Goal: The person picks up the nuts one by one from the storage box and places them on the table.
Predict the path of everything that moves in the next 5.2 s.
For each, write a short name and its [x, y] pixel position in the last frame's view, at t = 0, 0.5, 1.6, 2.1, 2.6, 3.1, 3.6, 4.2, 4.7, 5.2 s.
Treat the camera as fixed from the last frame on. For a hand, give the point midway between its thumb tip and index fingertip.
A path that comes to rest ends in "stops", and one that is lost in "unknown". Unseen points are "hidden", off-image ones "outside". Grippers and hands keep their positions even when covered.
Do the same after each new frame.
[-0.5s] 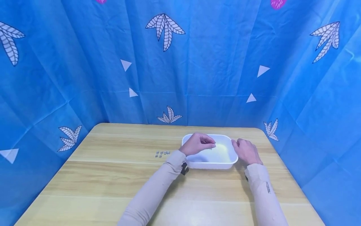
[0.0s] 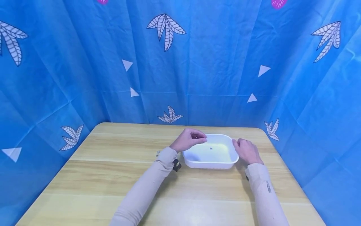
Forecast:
small metal nut: [206, 140] [193, 137] [171, 144] [167, 150] [167, 154] [166, 155] stops
left hand: [204, 140] [190, 137] [169, 144] [165, 151] [164, 155] [164, 156] [164, 155] [164, 153] [165, 148] [184, 141]

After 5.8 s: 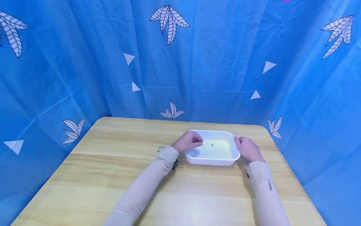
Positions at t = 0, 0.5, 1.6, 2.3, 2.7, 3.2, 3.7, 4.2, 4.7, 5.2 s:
left hand: [200, 144] [203, 146] [208, 149] [207, 153] [206, 153] [206, 153] [207, 153] [208, 153] [210, 151] [212, 151]

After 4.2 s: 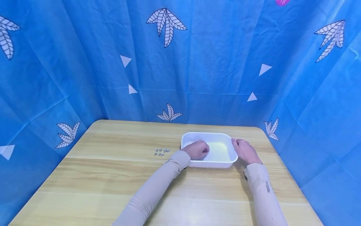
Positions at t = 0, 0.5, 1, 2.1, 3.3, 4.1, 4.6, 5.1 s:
small metal nut: hidden [210, 151] [210, 151] [212, 150] [211, 147] [200, 142] [192, 140] [185, 142]
left hand: [206, 155] [208, 153] [209, 153] [211, 150] [209, 147] [198, 142] [191, 141] [183, 142]

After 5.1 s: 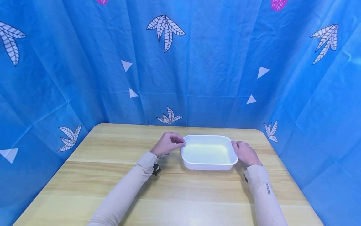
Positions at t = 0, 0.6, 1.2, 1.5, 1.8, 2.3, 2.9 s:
small metal nut: [185, 144] [179, 146] [173, 150] [171, 151] [170, 154] [168, 156] [168, 158]
left hand: [183, 144] [175, 146] [170, 151] [168, 153] [167, 155] [166, 158] [167, 159]

